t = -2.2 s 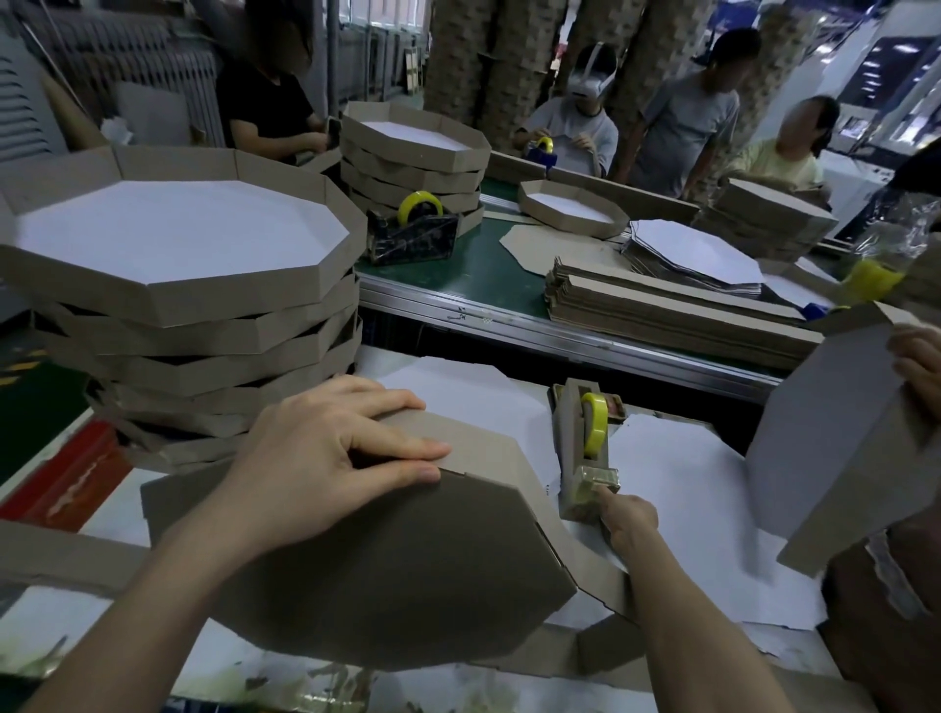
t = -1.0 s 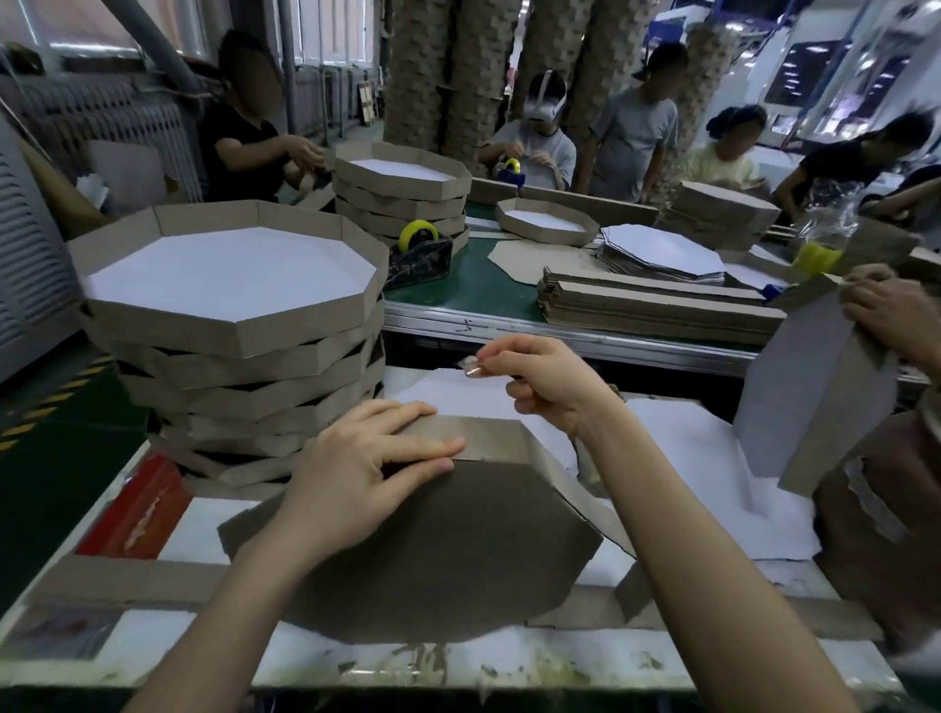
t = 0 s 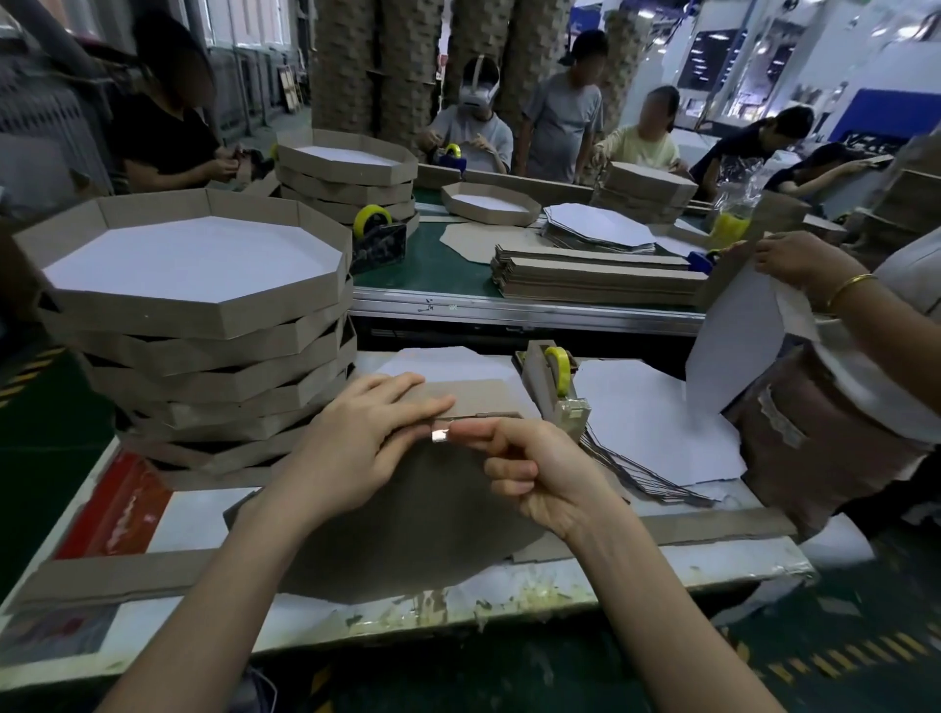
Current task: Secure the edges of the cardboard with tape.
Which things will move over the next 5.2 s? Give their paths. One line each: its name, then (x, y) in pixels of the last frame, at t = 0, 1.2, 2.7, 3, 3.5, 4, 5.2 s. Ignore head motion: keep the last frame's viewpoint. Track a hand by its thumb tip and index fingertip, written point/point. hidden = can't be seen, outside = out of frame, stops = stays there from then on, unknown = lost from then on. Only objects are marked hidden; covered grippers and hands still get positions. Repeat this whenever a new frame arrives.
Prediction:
octagonal brown cardboard tray: (412, 500) (414, 490) (460, 495) (446, 495) (455, 495) (461, 499) (505, 431)
left hand: (419, 421)/(451, 388) (458, 413)/(454, 394) (421, 482)/(394, 420) (449, 470)/(421, 371) (462, 450)/(455, 396) (480, 449)/(494, 428) (519, 369)/(528, 361)
right hand: (485, 453)/(444, 434) (484, 376)/(469, 383) (462, 409)/(476, 420) (442, 416)/(457, 423) (462, 387)/(509, 418) (476, 374)/(507, 417) (566, 393)/(565, 395)

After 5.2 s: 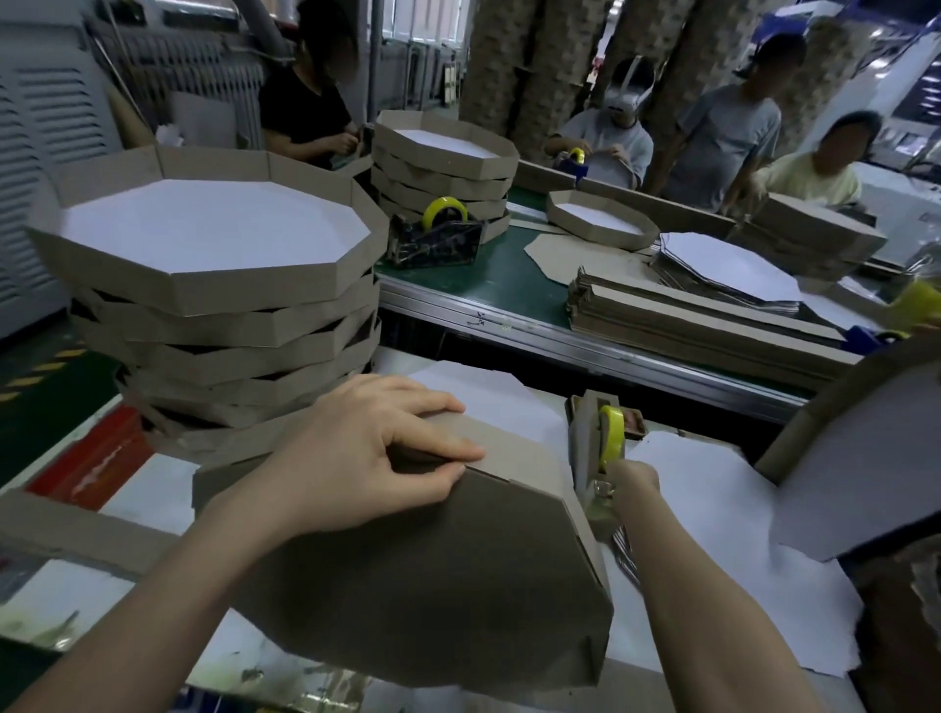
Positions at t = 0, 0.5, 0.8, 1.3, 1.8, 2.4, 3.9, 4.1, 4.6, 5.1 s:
octagonal brown cardboard tray: (412, 559) (418, 561) (422, 568) (404, 577) (317, 610) (280, 644) (300, 623) (308, 617) (306, 622) (317, 619)
piece of clear tape: hidden hidden hidden hidden (437, 371) (381, 554) (384, 530) (386, 529) hidden hidden
left hand: (467, 466)/(497, 452) (474, 466)/(504, 455) (479, 472)/(510, 459) (449, 484)/(486, 469) (365, 505)/(387, 436) (347, 541)/(400, 489) (349, 510)/(400, 468) (350, 501)/(400, 466) (398, 518)/(420, 468) (401, 542)/(406, 439)
right hand: (608, 473)/(606, 475) (622, 511)/(613, 525) (615, 525)/(611, 529) (565, 471)/(601, 437) (456, 407)/(438, 398) (428, 590)/(377, 539) (395, 536)/(408, 530) (397, 537)/(407, 537) (385, 541)/(406, 545) (443, 491)/(458, 520)

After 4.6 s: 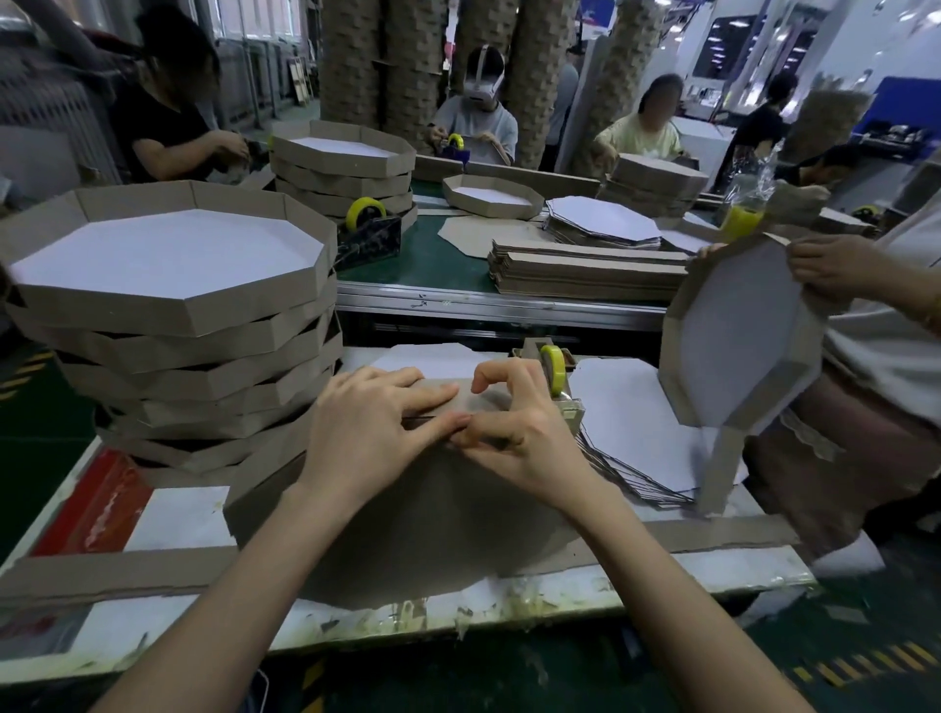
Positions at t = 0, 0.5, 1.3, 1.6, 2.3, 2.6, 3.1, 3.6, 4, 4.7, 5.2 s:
octagonal brown cardboard tray: (415, 500) (421, 496) (418, 499) (412, 492) (378, 508) (388, 514) (398, 501) (449, 462) (472, 442) (475, 435) (466, 433)
left hand: (465, 406)/(455, 388) (464, 429)/(438, 372) (517, 435)/(483, 364) (489, 434)/(451, 379) (395, 455)/(391, 383) (395, 449)/(407, 399) (412, 425)/(428, 398) (471, 388)/(486, 368) (494, 371)/(502, 362) (500, 363)/(507, 353) (494, 364)/(501, 353)
right hand: (450, 436)/(461, 439) (483, 388)/(494, 408) (489, 387)/(474, 377) (519, 380)/(523, 427) (398, 397)/(442, 419) (411, 404)/(454, 430) (532, 357)/(515, 363) (563, 407)/(571, 413) (563, 403)/(569, 404) (567, 425)/(568, 431) (563, 441)/(562, 446)

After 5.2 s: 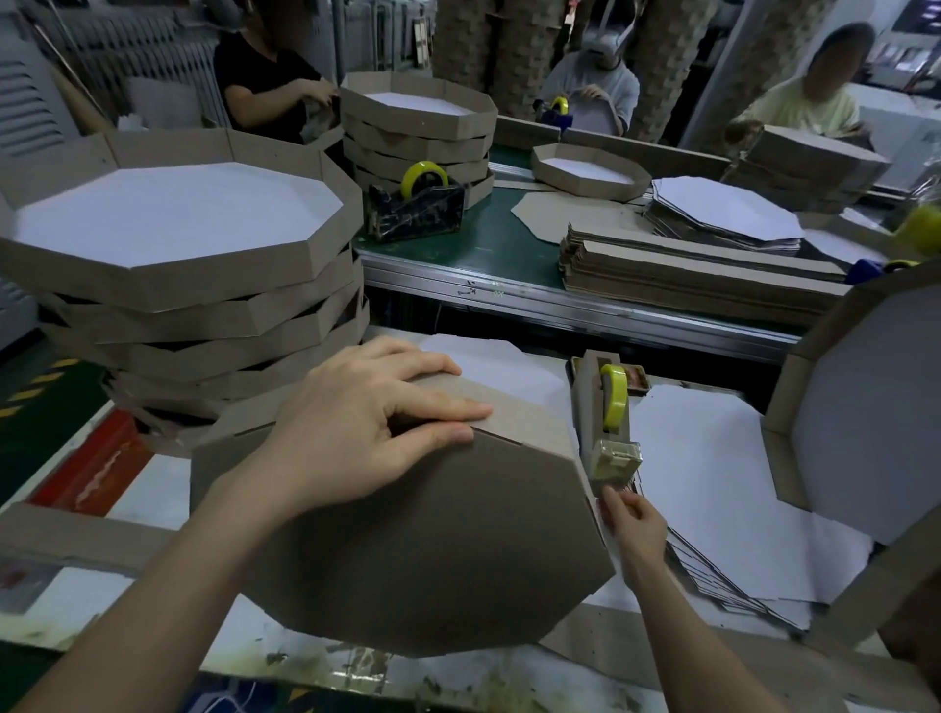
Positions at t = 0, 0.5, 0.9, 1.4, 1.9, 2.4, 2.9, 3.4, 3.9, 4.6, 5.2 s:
octagonal brown cardboard tray: (409, 522) (314, 550) (266, 583) (235, 610) (248, 592) (245, 594) (255, 583) (276, 570) (295, 569) (277, 623) (258, 637)
piece of clear tape: hidden hidden (391, 335) (319, 502) (352, 490) (344, 487) hidden hidden hidden hidden hidden
left hand: (472, 423)/(496, 402) (351, 448)/(375, 416) (314, 477)/(342, 448) (307, 488)/(338, 391) (305, 471)/(349, 430) (310, 467)/(360, 430) (358, 460)/(378, 424) (354, 506)/(372, 408) (446, 522)/(450, 395) (221, 589)/(267, 420) (252, 586)/(314, 441)
right hand: (605, 495)/(603, 500) (483, 380)/(521, 346) (423, 349)/(409, 349) (372, 505)/(327, 526) (384, 552)/(348, 585) (360, 485)/(364, 478) (359, 485)/(366, 481) (457, 432)/(428, 405) (454, 435)/(442, 410) (366, 464)/(388, 485) (337, 472)/(361, 492)

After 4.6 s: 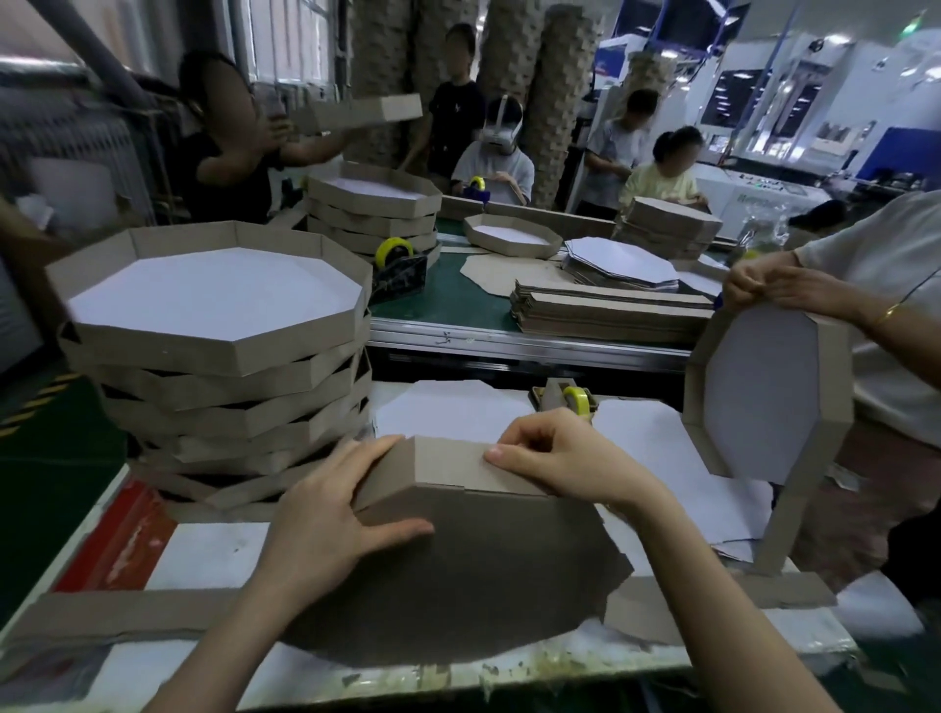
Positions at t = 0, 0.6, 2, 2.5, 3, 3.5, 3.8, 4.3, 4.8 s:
octagonal brown cardboard tray: (453, 559) (444, 569) (446, 561) (468, 546) (520, 513) (529, 497) (532, 499) (531, 503) (523, 510)
left hand: (433, 529)/(409, 431) (461, 516)/(446, 439) (466, 493)/(484, 467) (502, 468)/(508, 447) (551, 436)/(559, 428) (558, 422)/(561, 412) (570, 425)/(572, 419) (575, 433)/(579, 424) (561, 438)/(568, 428)
right hand: (486, 447)/(493, 464) (469, 455)/(475, 472) (484, 514)/(471, 432) (576, 438)/(567, 432) unknown

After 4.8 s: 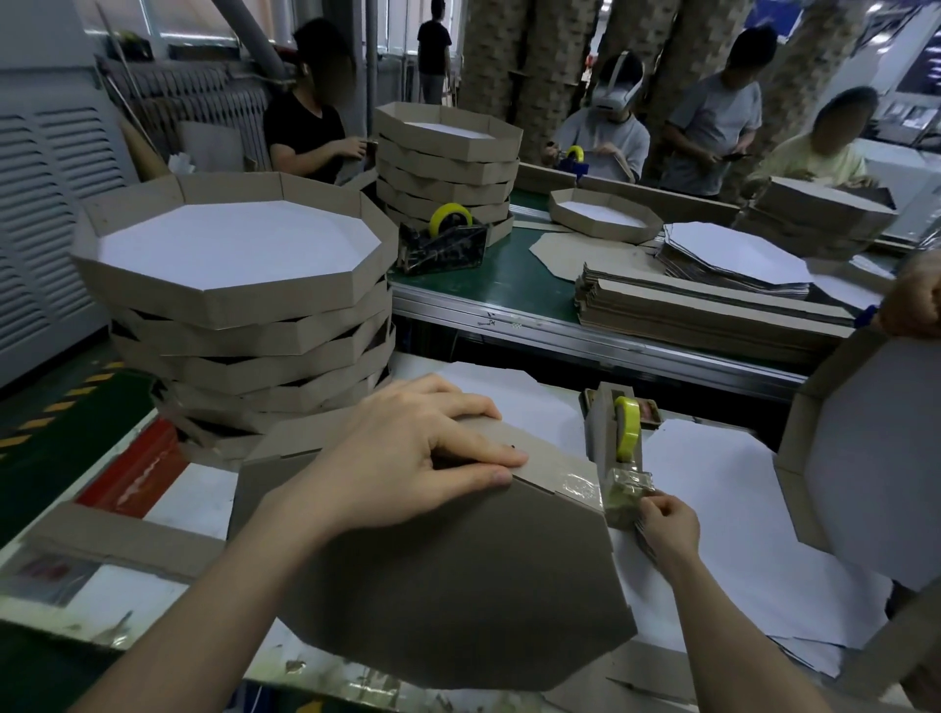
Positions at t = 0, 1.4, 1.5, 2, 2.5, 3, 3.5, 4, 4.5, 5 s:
octagonal brown cardboard tray: (438, 559) (309, 616) (299, 618) (280, 625) (282, 623) (281, 621) (292, 612) (302, 605) (321, 595) (318, 598)
piece of clear tape: hidden (385, 426) (368, 467) (352, 532) (345, 546) (369, 535) hidden hidden hidden hidden
left hand: (515, 472)/(537, 458) (355, 500)/(373, 465) (348, 509)/(361, 449) (342, 519)/(373, 446) (344, 506)/(400, 470) (344, 504)/(400, 477) (352, 499)/(402, 471) (382, 515)/(404, 494) (382, 561)/(403, 463) (381, 515)/(422, 443)
right hand: (646, 507)/(636, 506) (437, 423)/(391, 436) (428, 456)/(376, 469) (423, 561)/(353, 563) (406, 592)/(337, 584) (417, 585)/(352, 592) (512, 460)/(455, 467) (462, 453)/(440, 473) (461, 451)/(443, 467) (464, 457)/(449, 483)

